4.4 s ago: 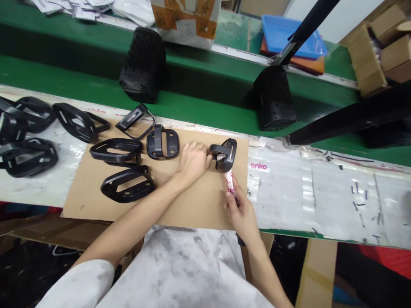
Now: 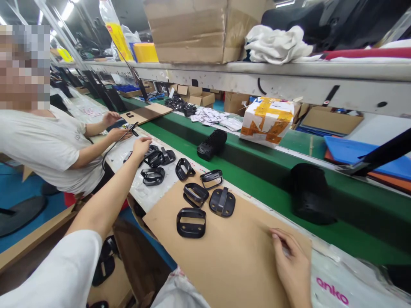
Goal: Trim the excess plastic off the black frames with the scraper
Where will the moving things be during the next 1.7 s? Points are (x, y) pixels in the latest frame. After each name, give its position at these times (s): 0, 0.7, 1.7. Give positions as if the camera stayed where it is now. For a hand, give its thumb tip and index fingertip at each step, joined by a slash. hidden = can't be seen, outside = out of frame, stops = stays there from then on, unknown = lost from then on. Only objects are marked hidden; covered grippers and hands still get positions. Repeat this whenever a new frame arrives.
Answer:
black oval plastic frame: (184, 169) (224, 168) (264, 219)
left hand: (152, 142)/(152, 140) (223, 161)/(215, 157) (259, 217)/(255, 224)

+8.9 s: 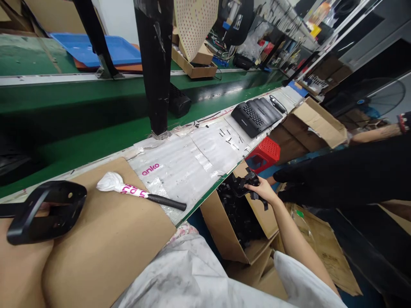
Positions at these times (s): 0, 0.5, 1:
bunch of black plastic strips: (248, 183) (255, 167) (173, 147)
right hand: (244, 184)/(246, 180) (253, 172)/(255, 163) (176, 151)/(176, 143)

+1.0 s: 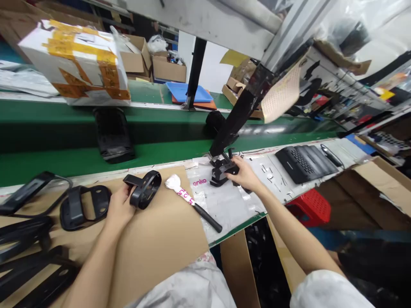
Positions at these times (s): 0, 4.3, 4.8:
right hand: (225, 173)/(226, 167) (257, 233)/(258, 231) (266, 236)/(266, 235)

